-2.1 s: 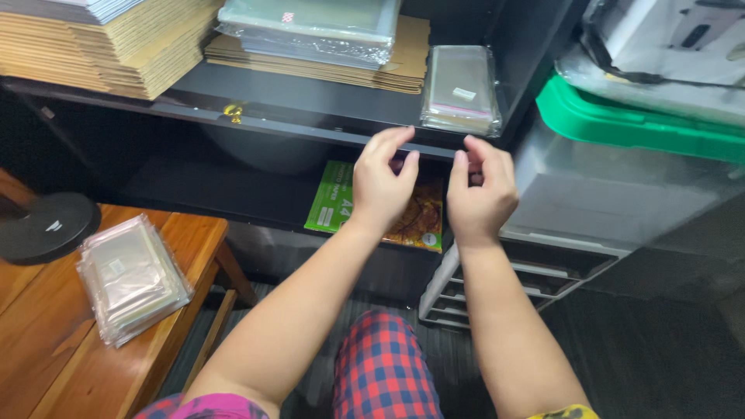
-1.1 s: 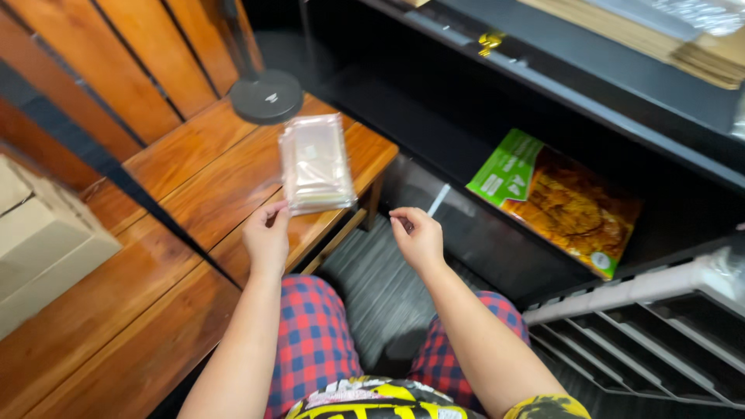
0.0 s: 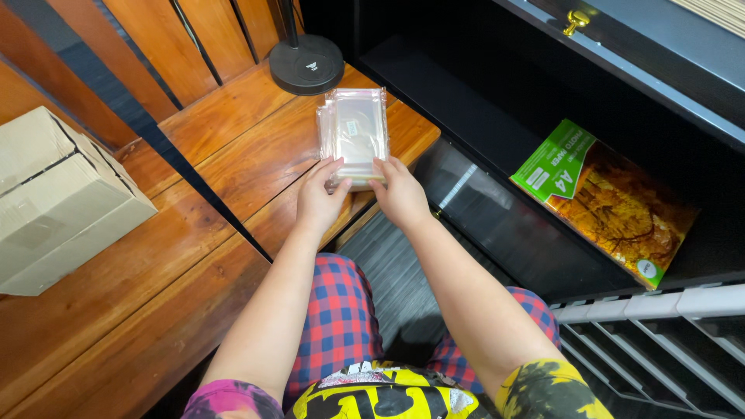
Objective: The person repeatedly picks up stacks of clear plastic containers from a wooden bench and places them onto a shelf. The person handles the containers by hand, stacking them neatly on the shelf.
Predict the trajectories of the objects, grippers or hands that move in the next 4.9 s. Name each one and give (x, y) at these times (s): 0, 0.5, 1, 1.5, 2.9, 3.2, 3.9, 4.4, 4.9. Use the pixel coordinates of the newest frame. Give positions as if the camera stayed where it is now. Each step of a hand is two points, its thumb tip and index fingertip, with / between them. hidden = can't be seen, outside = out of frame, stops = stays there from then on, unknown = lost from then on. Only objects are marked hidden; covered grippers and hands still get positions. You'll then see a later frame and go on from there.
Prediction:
pack of clear plastic bags with white label: (357, 132) (360, 131) (359, 133) (356, 140) (381, 107) (489, 69) outside outside outside
left hand: (351, 184)/(342, 160) (352, 185)/(343, 161) (352, 187)/(343, 167) (343, 184)/(343, 173) (365, 169)/(350, 141) (469, 156)/(457, 114) outside outside outside
right hand: (371, 182)/(376, 160) (370, 183)/(377, 162) (373, 186)/(378, 174) (375, 186)/(376, 175) (411, 168)/(423, 142) (528, 156)/(555, 124) outside outside outside

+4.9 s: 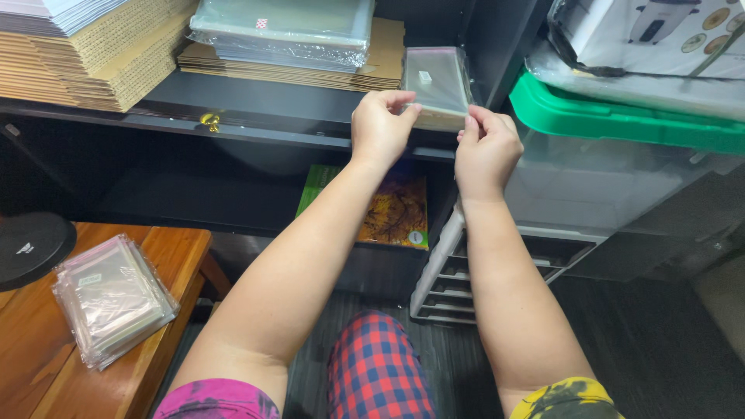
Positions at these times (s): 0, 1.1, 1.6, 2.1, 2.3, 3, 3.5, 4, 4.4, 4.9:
left hand: (417, 107)/(412, 97) (394, 122)/(391, 101) (282, 263)/(283, 253) (186, 332)/(185, 322) (131, 352)/(128, 341) (100, 347)/(86, 334) (104, 346)/(89, 337) (110, 348)/(93, 343) (91, 355)/(78, 349) (70, 356)/(41, 352)
right hand: (473, 118)/(472, 108) (438, 126)/(444, 112) (275, 259)/(273, 255) (188, 334)/(166, 325) (158, 346)/(142, 335) (132, 327)/(128, 310) (135, 328)/(133, 312) (135, 328)/(135, 321) (129, 331)/(128, 322) (120, 328)/(149, 303)

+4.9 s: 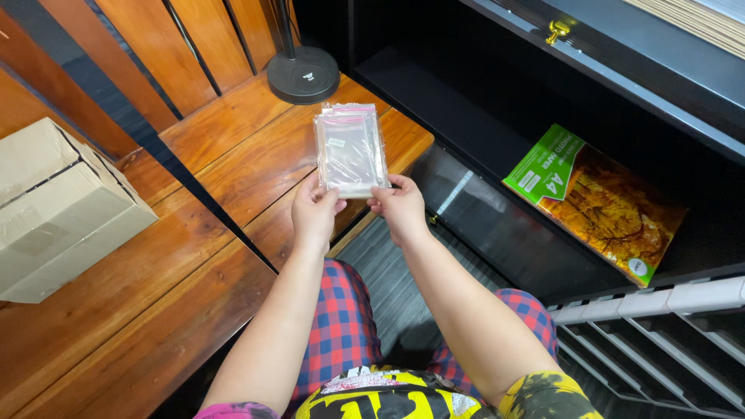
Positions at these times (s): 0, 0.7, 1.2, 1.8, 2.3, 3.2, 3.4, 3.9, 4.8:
pack of clear plastic bags with white label: (350, 155) (353, 156) (354, 161) (405, 126) (721, 58) outside outside outside outside
left hand: (337, 188)/(316, 173) (343, 194)/(324, 177) (341, 192)/(325, 177) (385, 182)/(367, 150) (663, 139)/(661, 74) outside outside outside (628, 186)/(634, 175)
right hand: (373, 188)/(390, 179) (377, 189)/(384, 178) (379, 194)/(385, 180) (441, 187)/(451, 158) outside outside outside outside (675, 177)/(685, 165)

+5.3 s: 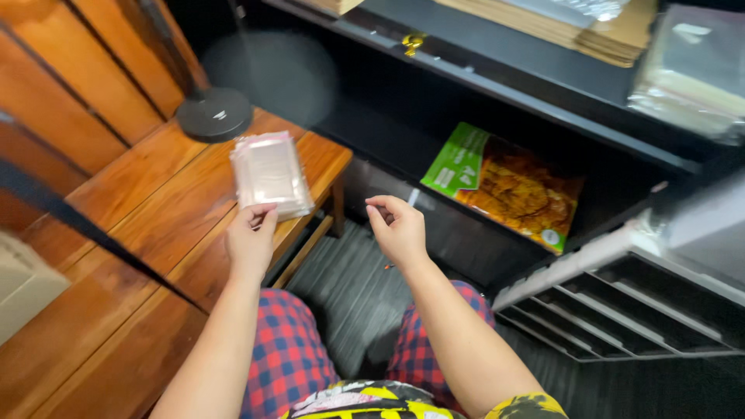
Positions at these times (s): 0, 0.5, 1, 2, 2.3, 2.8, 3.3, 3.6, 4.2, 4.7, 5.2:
pack of clear plastic bags with pink strip: (270, 172) (270, 172) (270, 172) (264, 172) (265, 176) (267, 181) (268, 181) (267, 183) (285, 121) (539, 30) (721, 27)
left hand: (272, 213)/(273, 205) (257, 219)/(244, 204) (259, 220)/(254, 205) (258, 219)/(251, 209) (255, 222)/(244, 207) (248, 225)/(244, 212) (248, 217)/(238, 211) (253, 222)/(240, 211) (277, 198)/(257, 175) (495, 117)/(483, 85) (672, 71)/(662, 45)
right hand: (371, 209)/(366, 202) (322, 221)/(318, 214) (293, 215)/(288, 198) (284, 209)/(285, 206) (284, 214)/(284, 204) (284, 204)/(296, 199) (286, 208)/(297, 201) (290, 212)/(297, 200) (324, 182)/(330, 158) (573, 126)/(589, 96) outside

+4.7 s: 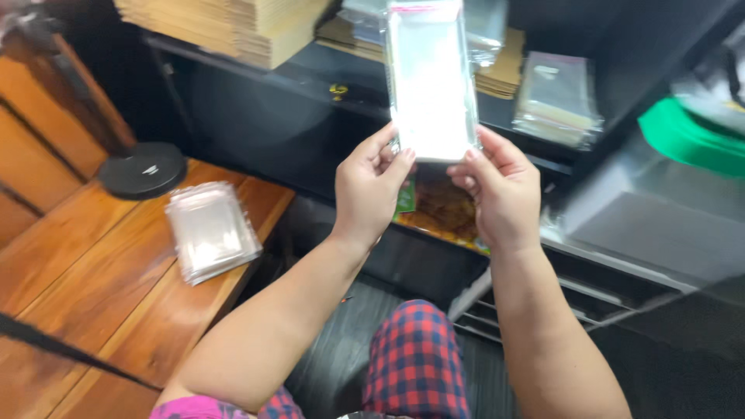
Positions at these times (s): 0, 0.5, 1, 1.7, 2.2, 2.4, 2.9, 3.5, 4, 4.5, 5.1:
pack of clear plastic bags with pink strip: (431, 81) (554, 73) (559, 88) (560, 81) (561, 81) (556, 84) stops
left hand: (410, 152)/(396, 127) (527, 105)/(517, 88) (537, 102)/(522, 92) (538, 97)/(529, 84) (529, 109)/(521, 86) (511, 124)/(507, 103) (355, 221)/(356, 211) (243, 285)/(245, 278) (196, 284)/(184, 265) (194, 284)/(186, 264) (188, 283)/(185, 267)
right hand: (469, 152)/(476, 128) (582, 121)/(583, 110) (589, 126)/(599, 110) (587, 120)/(588, 109) (581, 125)/(595, 107) (558, 130)/(567, 114) (359, 209)/(354, 203) (248, 286)/(241, 278) (219, 274)/(219, 250) (224, 269)/(220, 249) (230, 266)/(221, 254)

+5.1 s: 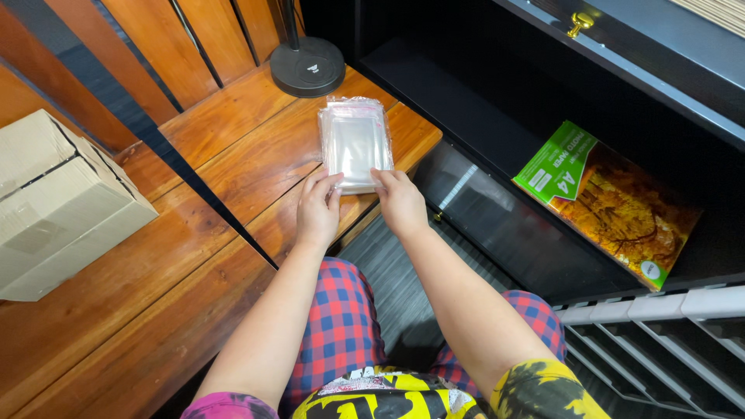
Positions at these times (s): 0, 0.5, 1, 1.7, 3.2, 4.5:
pack of clear plastic bags with pale strip: (356, 144) (357, 145) (358, 148) (359, 153) (732, 35) outside
left hand: (340, 192)/(342, 176) (336, 189)/(340, 176) (328, 185)/(334, 176) (337, 182)/(327, 170) (690, 120)/(704, 57) outside
right hand: (377, 189)/(372, 174) (378, 186)/(371, 174) (369, 190)/(367, 176) (372, 186)/(383, 174) outside outside

